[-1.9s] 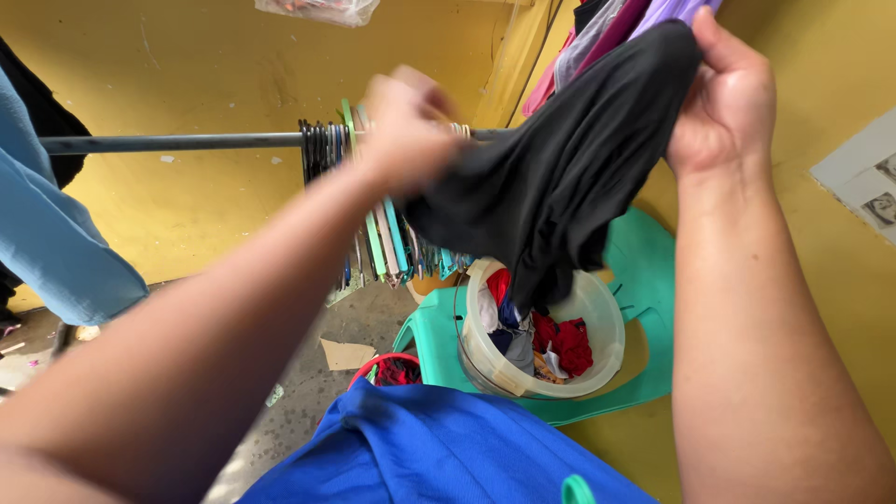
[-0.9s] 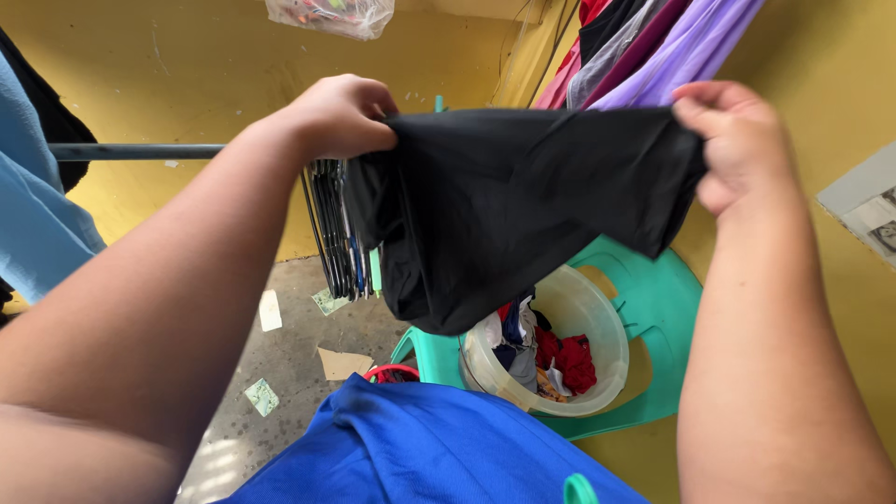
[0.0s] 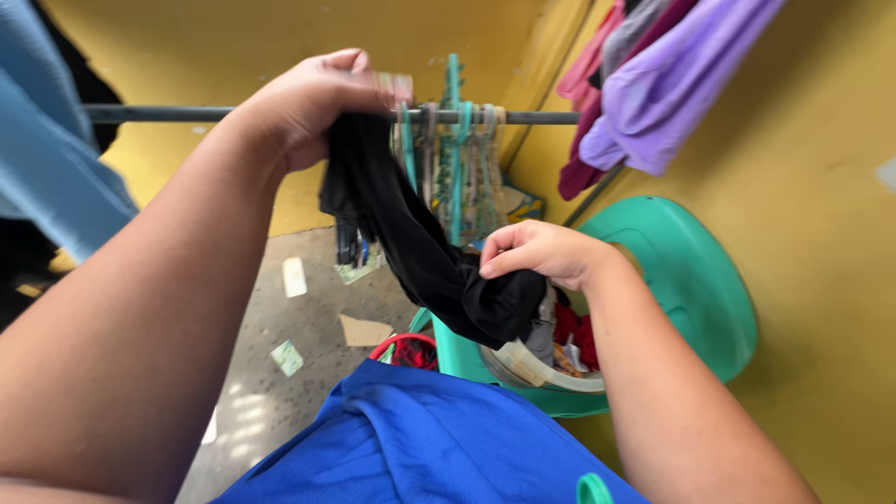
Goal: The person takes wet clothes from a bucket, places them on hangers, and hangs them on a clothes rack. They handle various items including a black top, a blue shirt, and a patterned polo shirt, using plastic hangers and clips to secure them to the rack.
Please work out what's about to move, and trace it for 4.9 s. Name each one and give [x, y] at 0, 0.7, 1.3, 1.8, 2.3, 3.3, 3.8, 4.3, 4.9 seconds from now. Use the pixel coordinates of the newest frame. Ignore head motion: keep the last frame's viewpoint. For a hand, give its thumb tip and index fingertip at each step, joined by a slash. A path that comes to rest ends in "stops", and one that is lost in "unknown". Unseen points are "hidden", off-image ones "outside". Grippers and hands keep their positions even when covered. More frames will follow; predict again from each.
black T-shirt: [420, 245] [388, 161] [314, 272] [280, 281] [232, 254] [236, 257] [327, 206] [310, 187] [331, 182]
black plastic hanger: hidden hidden hidden hidden hidden [322, 226] [358, 122] [372, 56] [286, 57]
left hand: [392, 88]/[370, 82] [166, 67]/[174, 35] [134, 129]/[145, 129] [148, 149]/[146, 143] [213, 141]/[198, 149] [215, 143]/[209, 138] [307, 89]/[302, 59] [288, 24]/outside [196, 42]/[183, 29]
right hand: [488, 270]/[486, 270] outside [387, 278]/[387, 277] [369, 285]/[378, 291] [356, 217]/[390, 180] [397, 281]/[392, 276] [419, 183]/[407, 181] [351, 236]/[350, 197] [446, 159]/[470, 113]

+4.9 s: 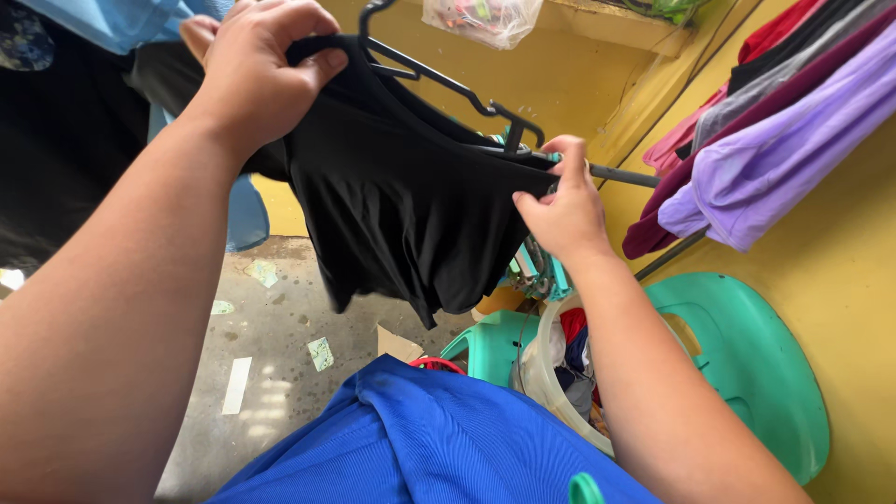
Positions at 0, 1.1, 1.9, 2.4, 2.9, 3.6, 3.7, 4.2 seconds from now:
black T-shirt: [413, 196] [440, 204] [428, 177] [440, 131] outside [374, 222] stops
black plastic hanger: [406, 84] [483, 93] [516, 56] [439, 17] hidden hidden hidden hidden
white, navy and pink patterned polo shirt: [574, 364] [574, 364] [574, 364] [574, 364] [574, 364] [608, 348] [611, 347] [625, 340]
left hand: [339, 63]/[332, 51] [317, 60]/[318, 72] outside outside outside [469, 258]/[467, 242] [499, 286]/[503, 278] [559, 364]/[560, 361]
right hand: [522, 194]/[554, 156] [567, 141]/[579, 148] [591, 129]/[593, 132] [591, 13]/[591, 3] outside [501, 185]/[498, 178] [536, 244]/[535, 239] [610, 421]/[606, 417]

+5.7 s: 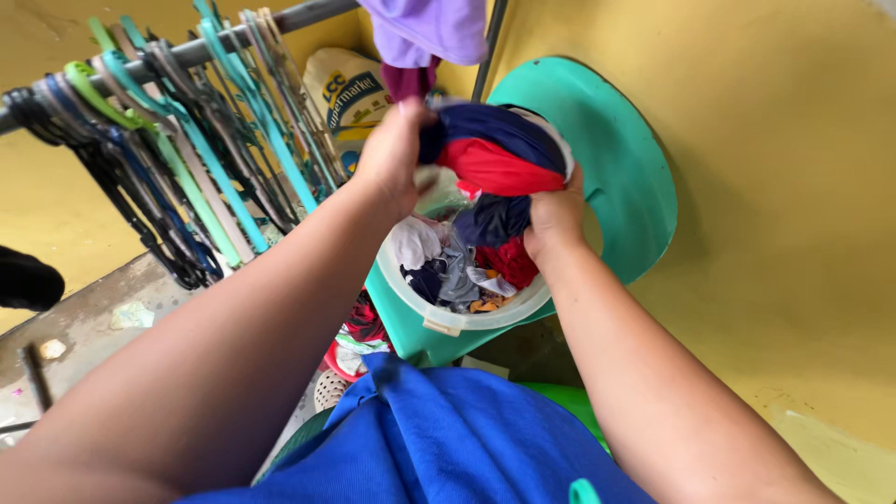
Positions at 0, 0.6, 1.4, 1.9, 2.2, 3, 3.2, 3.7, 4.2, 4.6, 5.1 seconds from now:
white, navy and pink patterned polo shirt: [497, 154] [581, 151] [535, 162] [487, 240] [492, 199] [473, 204] [496, 191] [567, 214] [479, 257] [511, 240] [539, 234]
red garment: [497, 168] [554, 220] [501, 221] [422, 256] [325, 300] [325, 300] [325, 300] hidden hidden hidden hidden
left hand: [443, 100]/[446, 115] [552, 99]/[545, 95] [519, 121]/[514, 121] [450, 205]/[461, 196] [504, 152]/[489, 175] [464, 162]/[469, 161] [473, 147]/[462, 180] [534, 214]/[554, 158] [597, 177]/[593, 183] [502, 194]/[478, 207] [508, 155]/[520, 169]
right hand: [519, 169]/[547, 144] [683, 159]/[572, 136] [568, 167]/[578, 147] [564, 203]/[567, 184] [551, 136]/[558, 110] [608, 102]/[611, 103] [658, 83]/[641, 100] [739, 74]/[702, 85] [624, 147]/[518, 178] [601, 144]/[568, 142] [604, 165]/[577, 164]

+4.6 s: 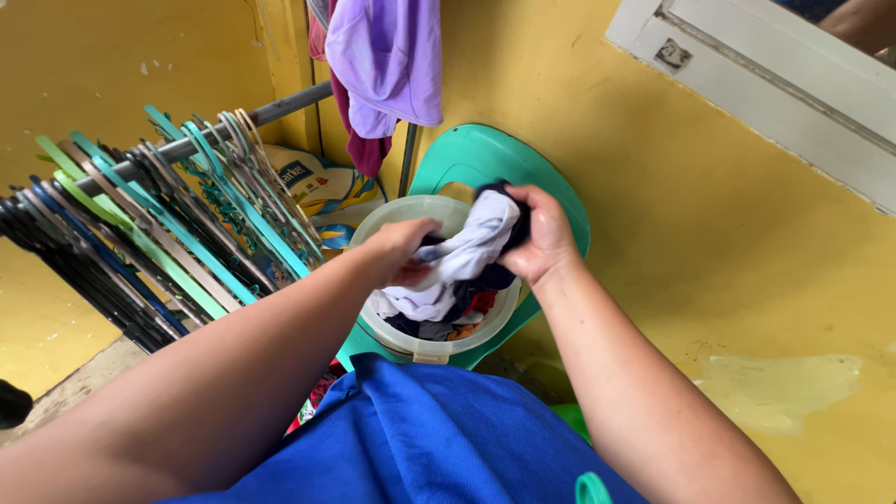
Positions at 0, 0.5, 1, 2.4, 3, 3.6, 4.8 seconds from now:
white, navy and pink patterned polo shirt: [462, 259] [482, 246] [478, 226] [492, 251] [494, 231] [495, 229] [474, 242]
left hand: [444, 236]/[426, 251] [443, 201]/[454, 211] [446, 196]/[449, 202] [429, 137]/[440, 158] [495, 81]/[501, 96] [503, 123]/[497, 108] [439, 174]/[430, 171]
right hand: [510, 180]/[487, 184] [516, 193]/[497, 198] [559, 197]/[518, 177] [645, 192]/[605, 201] [530, 215]/[512, 208] [575, 173]/[605, 162] [629, 179]/[598, 174]

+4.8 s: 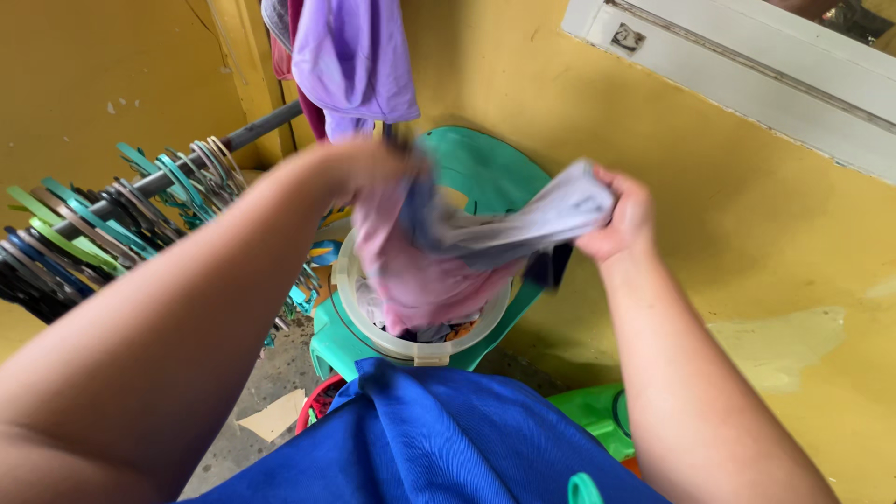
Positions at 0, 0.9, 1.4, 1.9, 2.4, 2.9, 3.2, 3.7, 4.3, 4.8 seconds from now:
white, navy and pink patterned polo shirt: [455, 245] [459, 215] [444, 217] [443, 210] [379, 259] [269, 220] [100, 251] outside outside outside
left hand: [413, 182]/[405, 180] [485, 95]/[505, 115] [386, 187]/[316, 160] [426, 182]/[408, 202] [283, 180]/[341, 197] [126, 100]/[248, 125] outside unknown
right hand: [598, 168]/[569, 166] [478, 231]/[480, 216] [595, 120]/[576, 117] [487, 92]/[459, 110] [419, 235]/[414, 269] [341, 257]/[361, 282] [263, 277]/[270, 321] [168, 236]/[163, 245] [235, 316]/[259, 304] [239, 341]/[248, 330]

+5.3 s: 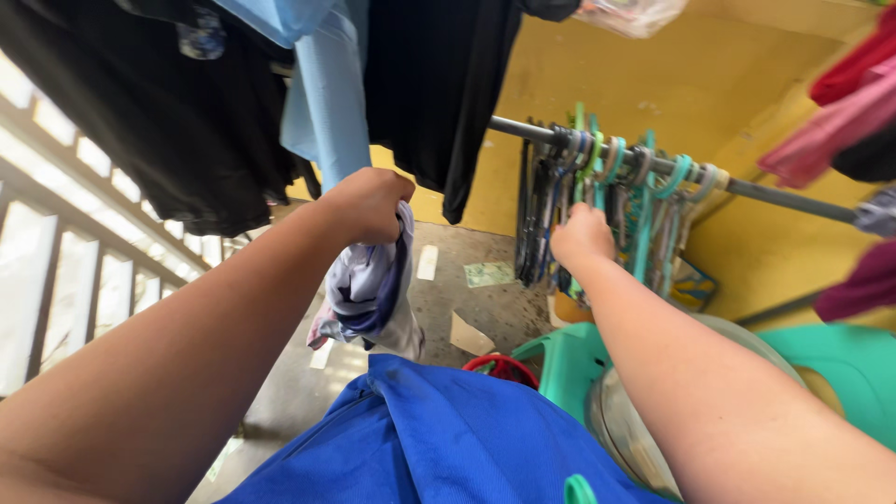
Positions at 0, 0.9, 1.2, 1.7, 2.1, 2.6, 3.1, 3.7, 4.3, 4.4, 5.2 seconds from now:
white, navy and pink patterned polo shirt: [367, 287] [422, 257] [418, 277] [394, 298] [419, 280] [429, 260] [432, 259] [542, 252] [551, 240] [543, 254] [506, 192]
pale pink plastic hanger: hidden hidden hidden hidden hidden [598, 255] [561, 268] [608, 249] [667, 223] [663, 216] [583, 145]
left hand: [382, 220]/[399, 206] [406, 175]/[395, 163] [430, 218]/[419, 197] [404, 214]/[395, 205] [415, 202]/[405, 192] [446, 157]/[437, 146] [493, 151]/[486, 142] [515, 151]/[508, 132] [508, 94]/[503, 55] [584, 158]/[611, 103] [560, 88]/[538, 64]
right hand: [558, 226]/[574, 213] [543, 234]/[556, 219] [543, 229]/[550, 222] [516, 215]/[533, 215] [533, 199]/[536, 213] [620, 275]/[612, 299] [622, 306]/[617, 340] [638, 278]/[618, 298] [693, 250]/[677, 280] [684, 243]/[667, 267] [620, 245]/[615, 249]

